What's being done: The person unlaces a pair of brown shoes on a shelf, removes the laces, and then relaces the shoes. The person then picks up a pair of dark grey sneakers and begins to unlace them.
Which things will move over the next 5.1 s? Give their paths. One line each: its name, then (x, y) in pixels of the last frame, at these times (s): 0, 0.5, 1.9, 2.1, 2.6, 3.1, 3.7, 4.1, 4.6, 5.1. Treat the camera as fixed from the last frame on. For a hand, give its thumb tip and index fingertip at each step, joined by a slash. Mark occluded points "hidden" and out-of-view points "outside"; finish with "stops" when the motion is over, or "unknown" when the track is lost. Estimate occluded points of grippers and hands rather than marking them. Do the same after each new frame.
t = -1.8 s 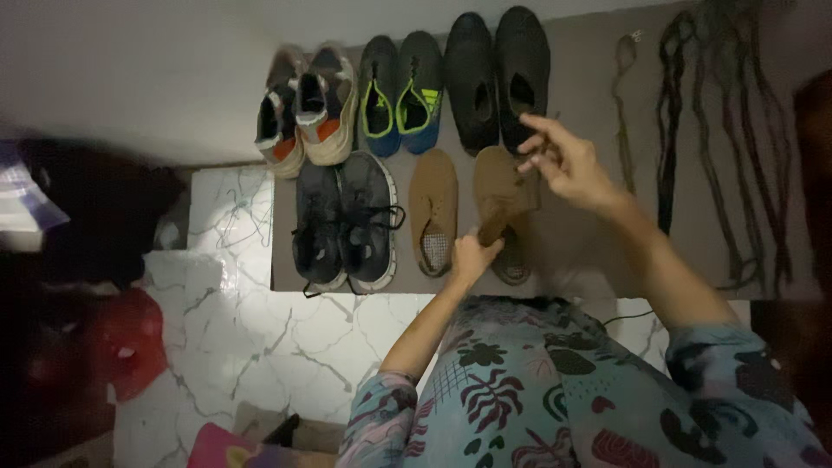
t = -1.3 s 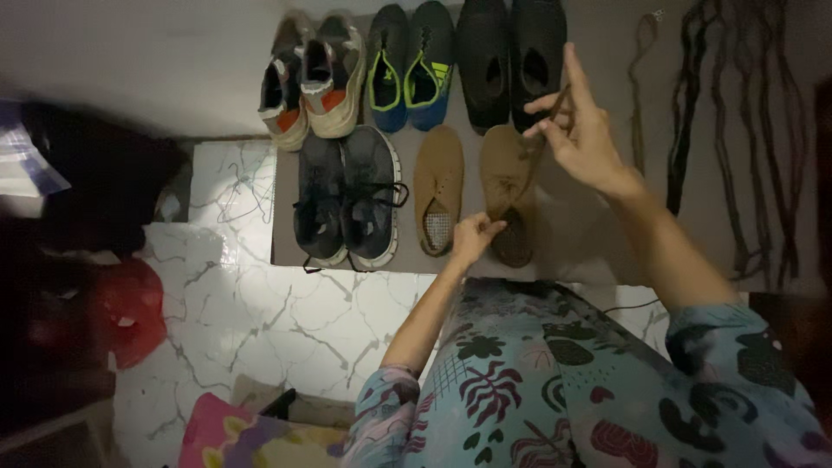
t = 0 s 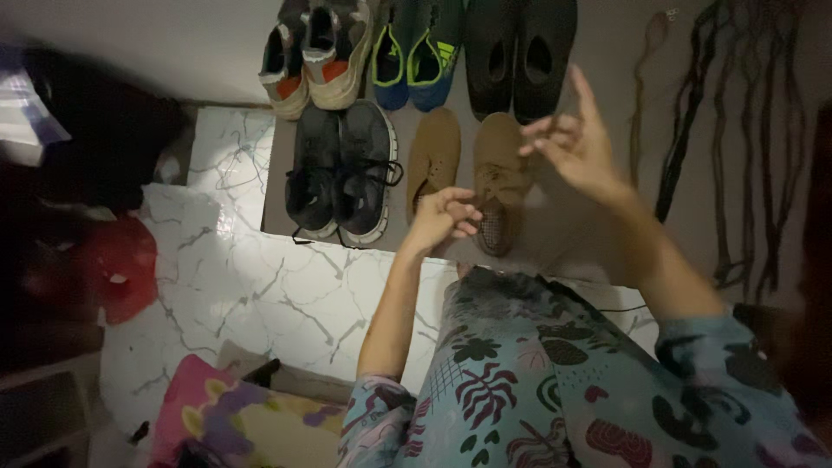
brown canvas shoe: (499, 182) (499, 182) (545, 159) (544, 162) (541, 169) (541, 172) (538, 174) (540, 170) stops
brown shoelace: (507, 174) (528, 195) (553, 169) (552, 170) (550, 175) (554, 175) (539, 182) (539, 173) stops
left hand: (469, 207)/(473, 196) (535, 254)/(541, 242) (522, 181)/(512, 177) (514, 182)/(509, 180) (525, 191)/(521, 175) (551, 179)/(547, 173) (517, 194)/(514, 187) (528, 175)/(524, 172) (539, 175)/(535, 167) (541, 177)/(535, 168)
right hand: (540, 140)/(576, 67) (598, 208)/(636, 174) (561, 174)/(567, 168) (566, 174)/(571, 167) (565, 177)/(567, 174) (554, 180)/(555, 174) (546, 182)/(552, 175) (545, 182)/(549, 173) stops

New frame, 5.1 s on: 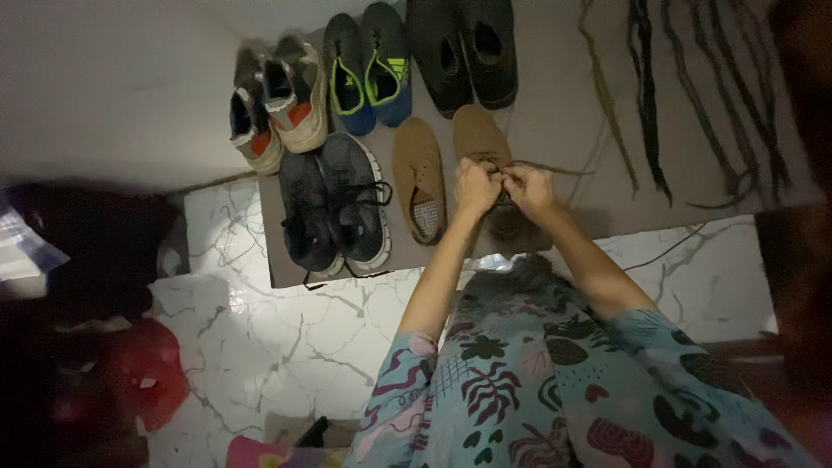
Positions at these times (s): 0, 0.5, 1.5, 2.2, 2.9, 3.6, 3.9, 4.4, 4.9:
brown shoelace: (501, 169) (502, 169) (497, 170) (494, 180) (494, 170) (486, 174) stops
left hand: (501, 176)/(494, 169) (497, 174)/(494, 172) (493, 183)/(488, 171) (471, 213)/(467, 210) (492, 193)/(479, 182) (467, 187)/(468, 179) (483, 195)/(478, 173) (471, 191)/(467, 180) (470, 187)/(468, 176)
right hand: (505, 179)/(507, 166) (505, 179)/(507, 168) (507, 179)/(509, 170) (509, 175)/(512, 164) (504, 179)/(505, 161) (500, 183)/(493, 173) (497, 190)/(495, 176) (495, 185)/(495, 176) (484, 185)/(489, 177)

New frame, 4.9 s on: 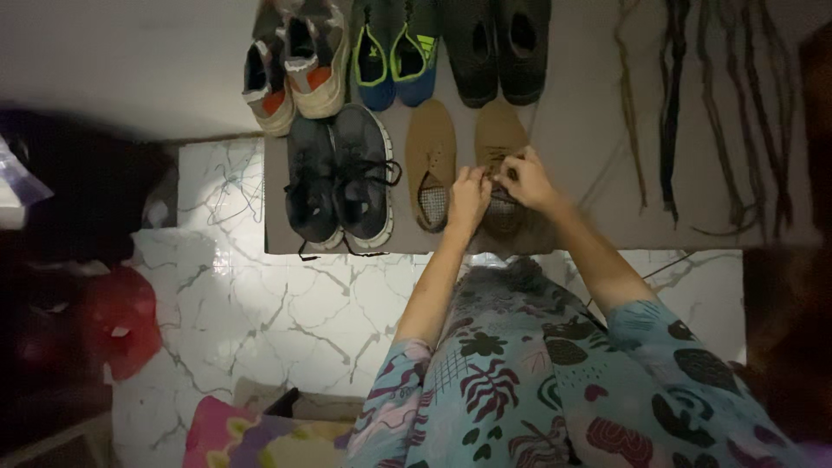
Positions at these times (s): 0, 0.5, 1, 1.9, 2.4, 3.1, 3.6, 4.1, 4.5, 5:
right hand: (498, 177)/(504, 170) (518, 169)/(515, 173) (497, 178)/(497, 164) (526, 162)/(531, 158) (527, 167)/(532, 149) (497, 175)/(500, 167) (527, 170)/(534, 162) (548, 168)/(554, 162) (511, 180)/(510, 163) (505, 180)/(506, 171)

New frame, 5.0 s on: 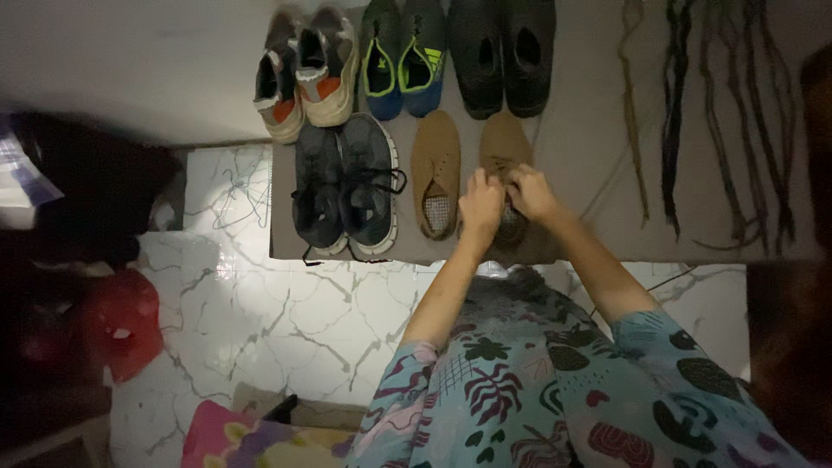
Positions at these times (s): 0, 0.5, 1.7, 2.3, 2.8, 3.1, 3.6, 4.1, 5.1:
brown shoelace: (506, 175) (504, 178) (512, 185) (497, 181) (497, 187) (498, 185) (496, 183) (490, 178) (488, 175)
left hand: (498, 185)/(492, 181) (498, 185)/(489, 185) (489, 177)/(484, 171) (483, 171)/(485, 172) (496, 186)/(489, 187) (489, 178)/(483, 181) (496, 188)/(485, 179) (475, 166)/(479, 170) (473, 166)/(473, 171)
right hand: (509, 187)/(511, 178) (509, 186)/(513, 181) (529, 192)/(541, 185) (494, 200)/(503, 197) (498, 204)/(511, 200) stops

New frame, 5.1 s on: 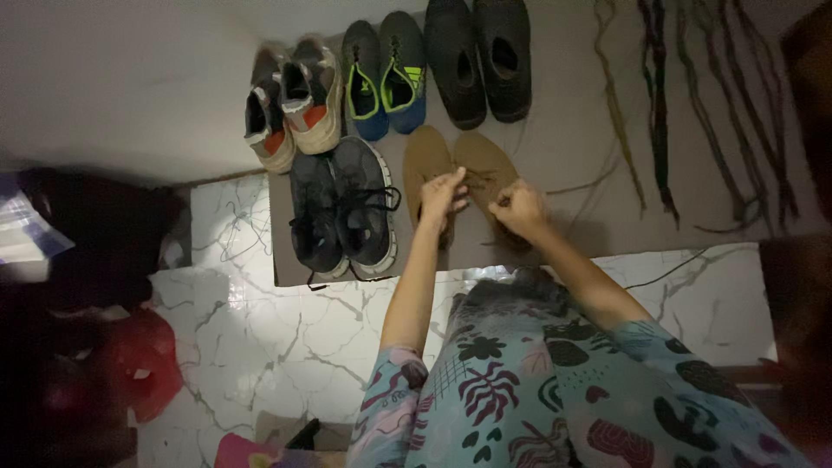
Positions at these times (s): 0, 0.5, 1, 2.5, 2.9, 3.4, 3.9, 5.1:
brown shoelace: (477, 179) (476, 179) (467, 176) (478, 178) (478, 178) (478, 178) (491, 187) (495, 192)
left hand: (462, 172)/(462, 177) (465, 176)/(464, 182) (477, 192)/(473, 191) (490, 208)/(474, 182) (478, 215)/(466, 185) (486, 208)/(470, 188) (485, 186)/(487, 178) (482, 183)/(485, 166)
right hand: (492, 208)/(501, 202) (492, 208)/(501, 202) (492, 210)/(501, 203) (506, 208)/(512, 181) (515, 198)/(509, 175) (513, 204)/(499, 173) (508, 210)/(501, 182) (510, 213)/(503, 186)

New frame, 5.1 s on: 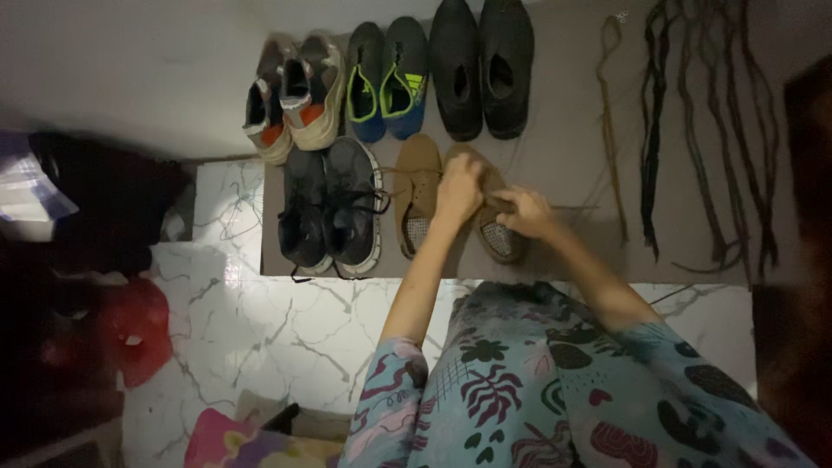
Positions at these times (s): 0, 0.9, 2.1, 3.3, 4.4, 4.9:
brown shoelace: (486, 196) (476, 190) (461, 189) (481, 192) (449, 190) (452, 196)
left hand: (474, 186)/(478, 170) (461, 171)/(461, 169) (424, 163)/(421, 150) (468, 173)/(466, 160) (392, 177)/(391, 184) (412, 205)/(408, 191)

